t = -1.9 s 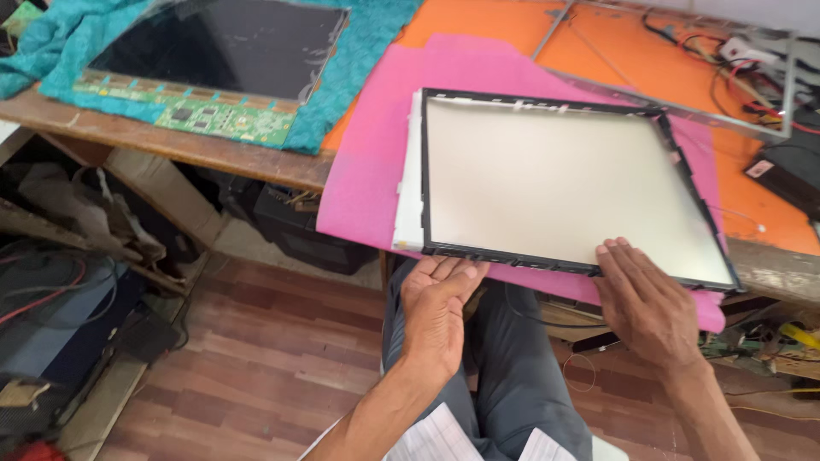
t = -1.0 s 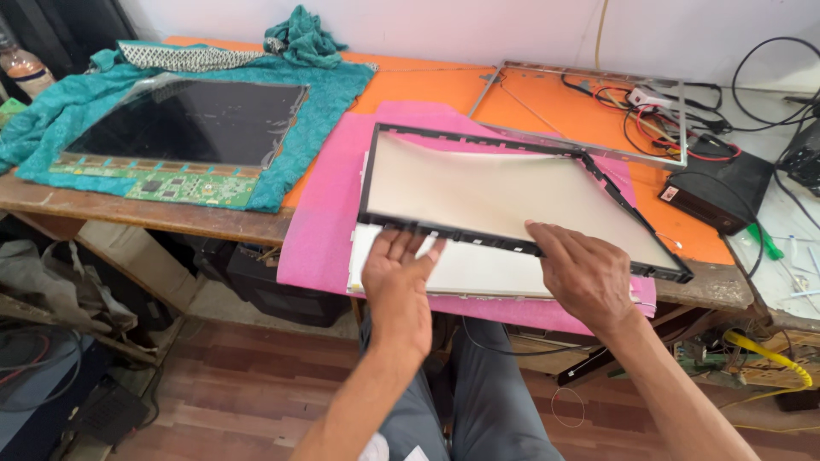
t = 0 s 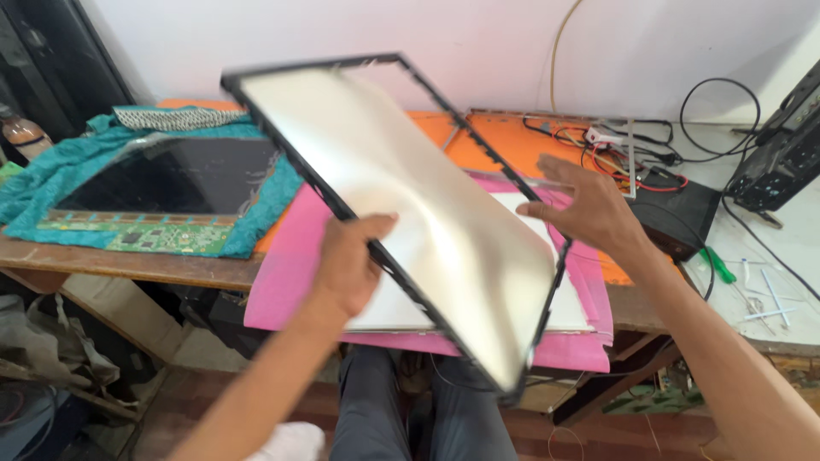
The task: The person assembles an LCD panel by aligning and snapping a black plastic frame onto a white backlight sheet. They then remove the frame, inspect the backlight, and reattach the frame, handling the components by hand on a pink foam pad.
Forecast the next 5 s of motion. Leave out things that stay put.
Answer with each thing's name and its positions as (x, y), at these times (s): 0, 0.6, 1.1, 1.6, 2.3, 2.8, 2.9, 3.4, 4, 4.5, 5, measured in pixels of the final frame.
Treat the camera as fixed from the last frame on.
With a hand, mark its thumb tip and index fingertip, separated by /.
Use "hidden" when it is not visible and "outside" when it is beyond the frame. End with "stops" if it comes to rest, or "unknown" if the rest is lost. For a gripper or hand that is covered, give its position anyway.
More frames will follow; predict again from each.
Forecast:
black plastic frame with translucent sheet: (416, 211) (417, 166) (435, 307) (436, 306) (441, 304) (442, 300) (442, 298) (448, 292) (446, 291) stops
left hand: (392, 217)/(399, 204) (333, 78)/(340, 79) (423, 212)/(420, 205) (448, 217)/(435, 215) (478, 228)/(476, 221) (495, 225)/(483, 220) (514, 227)/(486, 220) (515, 223)/(490, 214) (521, 222)/(495, 214) (520, 224)/(495, 216) (476, 229)/(471, 188)
right hand: (526, 214)/(550, 158) (523, 230)/(530, 224) (483, 367)/(477, 351) (461, 365)/(450, 362) (453, 364)/(442, 394) (442, 373)/(432, 378) (441, 376)/(432, 377) (451, 359)/(438, 367) (451, 359)/(443, 371) (456, 354)/(450, 363) (456, 352)/(447, 357)

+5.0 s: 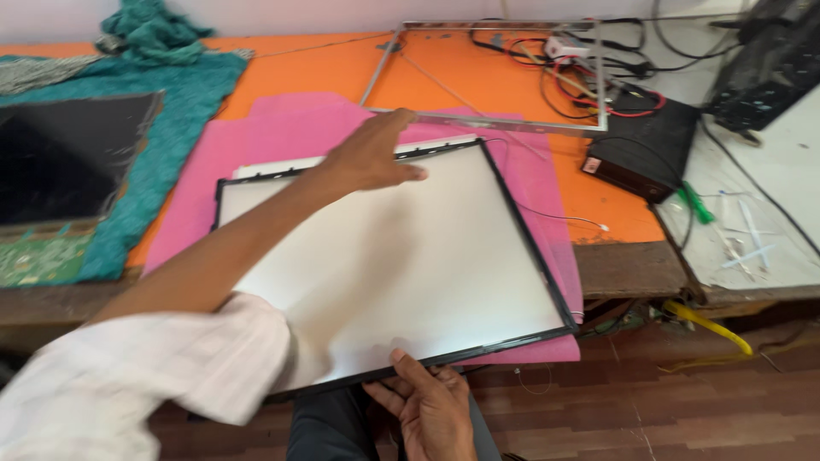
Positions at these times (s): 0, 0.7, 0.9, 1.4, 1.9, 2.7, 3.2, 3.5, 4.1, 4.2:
black plastic frame with translucent sheet: (382, 262) (358, 260) (350, 269) (351, 267) (360, 262) (360, 256) (363, 255) (359, 269) (365, 264) (365, 266)
left hand: (419, 178)/(408, 121) (147, 387)/(179, 365) (166, 374)/(181, 343) (183, 377)/(195, 347) (192, 374)/(189, 345) (197, 372)/(184, 351) (194, 365)/(186, 357) (232, 389)/(213, 369) (238, 387)/(247, 361) (232, 388)/(247, 358)
right hand: (402, 349)/(393, 355) (398, 327)/(397, 316) (396, 325)/(399, 311) (394, 342)/(396, 328) (415, 346)/(416, 335) (426, 322)/(420, 339) (422, 326)/(419, 341) (462, 343)/(477, 346) (551, 333)/(551, 313) (550, 334)/(551, 316)

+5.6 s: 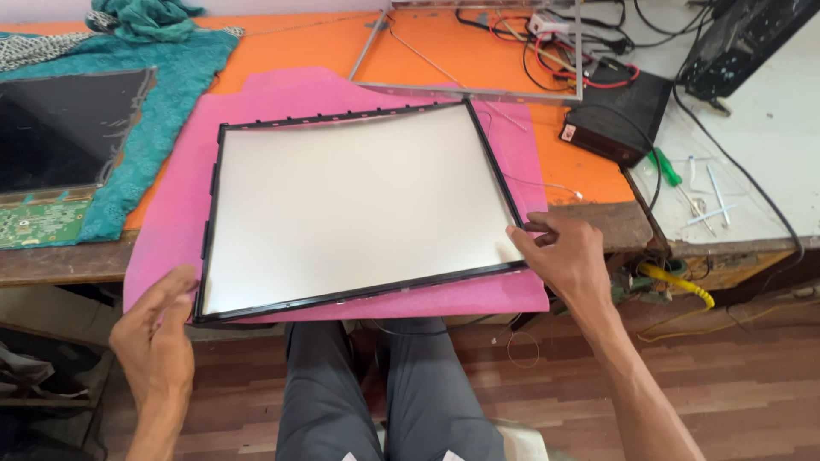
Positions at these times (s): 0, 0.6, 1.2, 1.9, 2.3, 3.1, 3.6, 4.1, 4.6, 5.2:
black plastic frame with translucent sheet: (361, 205) (344, 200) (352, 210) (413, 211) (390, 221) (328, 194) (259, 221) (259, 221) (266, 203) (386, 194)
left hand: (188, 302)/(184, 265) (217, 282)/(202, 265) (222, 300)/(204, 278) (200, 215)/(178, 194) (233, 160)/(218, 171) (151, 320)/(166, 308) (173, 331)/(200, 310) (175, 340)/(210, 315) (171, 315)/(175, 307) (250, 189)/(226, 196)
right hand: (515, 229)/(532, 213) (515, 214)/(524, 205) (514, 229)/(524, 228) (526, 224)/(537, 214) (528, 238)/(539, 225) (380, 277)/(373, 235) (190, 353)/(163, 285) (206, 367)/(155, 282) (326, 243)/(314, 174) (485, 144)/(505, 145)

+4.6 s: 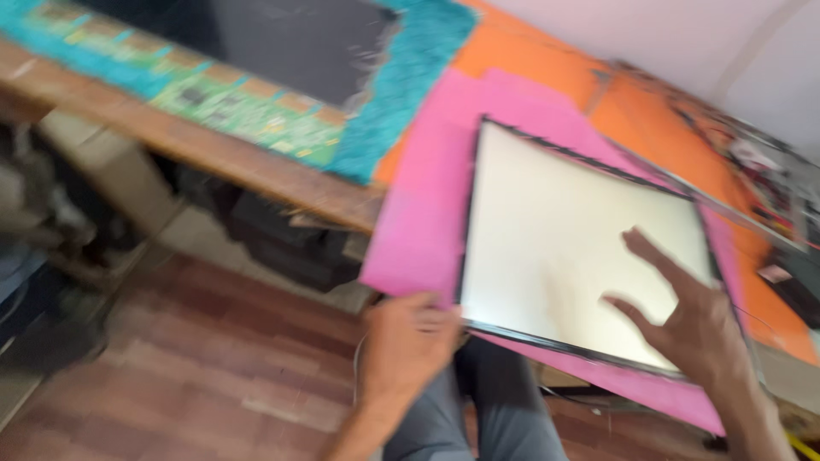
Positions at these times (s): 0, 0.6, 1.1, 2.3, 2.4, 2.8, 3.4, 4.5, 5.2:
black plastic frame with translucent sheet: (583, 243) (568, 247) (555, 254) (755, 135) (775, 115) (744, 171) (747, 190) (751, 190) (791, 208)
left hand: (461, 307)/(438, 290) (490, 191)/(457, 183) (475, 162)/(442, 161) outside/(667, 52) (730, 5)/(694, 42) (621, 78)/(599, 90) outside outside outside
right hand: (606, 305)/(633, 238) (687, 254)/(698, 262) (687, 257)/(693, 270) outside outside outside outside outside outside

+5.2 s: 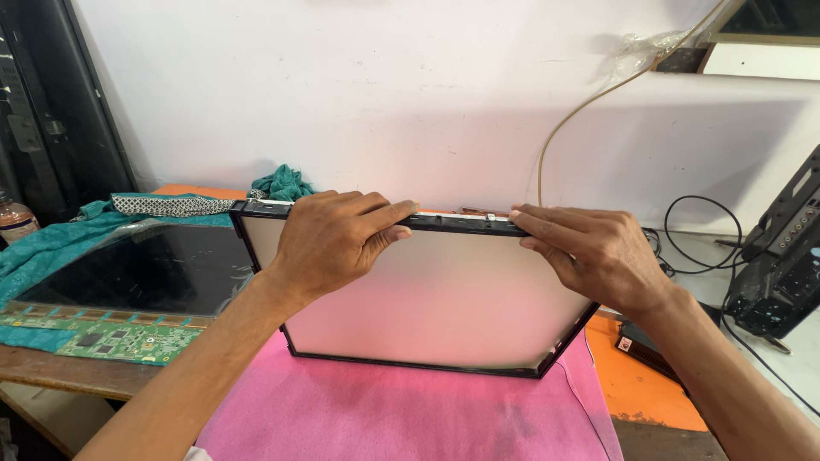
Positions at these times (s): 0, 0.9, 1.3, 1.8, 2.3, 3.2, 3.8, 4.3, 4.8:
black plastic frame with translucent sheet: (429, 292) (430, 306) (428, 309) (433, 320) (434, 321) (440, 316) (432, 318) (436, 322) (406, 328)
white backlight panel: (461, 215) (438, 226) (433, 232) (437, 243) (428, 241) (431, 241) (420, 238) (424, 241) (370, 253)
left hand: (412, 237)/(413, 207) (386, 254)/(346, 234) (372, 254)/(340, 236) (343, 268)/(304, 246) (307, 275)/(279, 240) (284, 274)/(263, 247) (285, 267)/(258, 238) (287, 266)/(257, 242) (289, 283)/(260, 247)
right hand: (527, 244)/(516, 217) (529, 254)/(516, 225) (534, 248)/(518, 224) (545, 256)/(534, 234) (553, 262)/(541, 237) (538, 259)/(543, 217) (528, 258)/(533, 219) (527, 262)/(533, 225) (443, 274)/(442, 226)

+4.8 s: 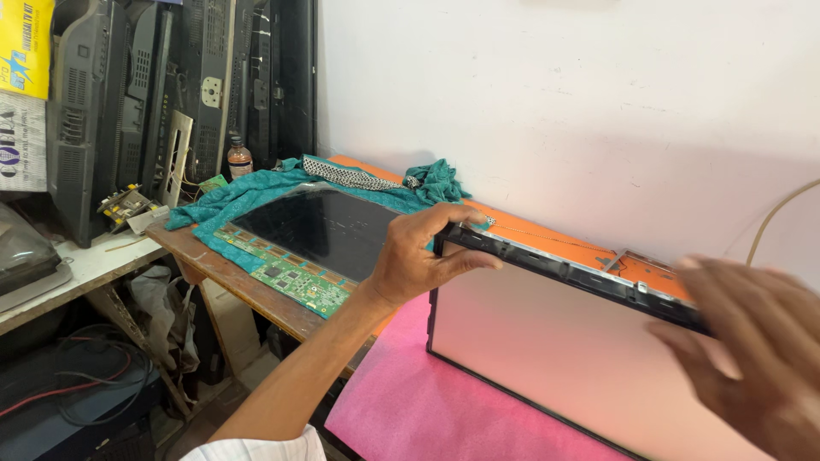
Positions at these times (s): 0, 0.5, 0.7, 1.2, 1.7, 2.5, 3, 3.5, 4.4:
black plastic frame with translucent sheet: (615, 369) (581, 358) (576, 355) (573, 352) (583, 351) (613, 349) (646, 359) (646, 348) (657, 354)
white backlight panel: (596, 271) (540, 256) (538, 256) (538, 254) hidden hidden hidden hidden hidden
left hand: (497, 269)/(477, 224) (498, 279)/(474, 235) (497, 280)/(475, 237) (500, 272)/(472, 237) (502, 263)/(484, 242) (502, 242)/(484, 222) (631, 286)/(606, 254) (621, 277)/(602, 243) (611, 259)/(588, 222)
right hand: (662, 321)/(692, 271) (581, 287)/(598, 247) (577, 285)/(600, 256) (584, 283)/(599, 248) (566, 291)/(598, 273) (628, 304)/(663, 252) (690, 320)/(726, 296) outside outside

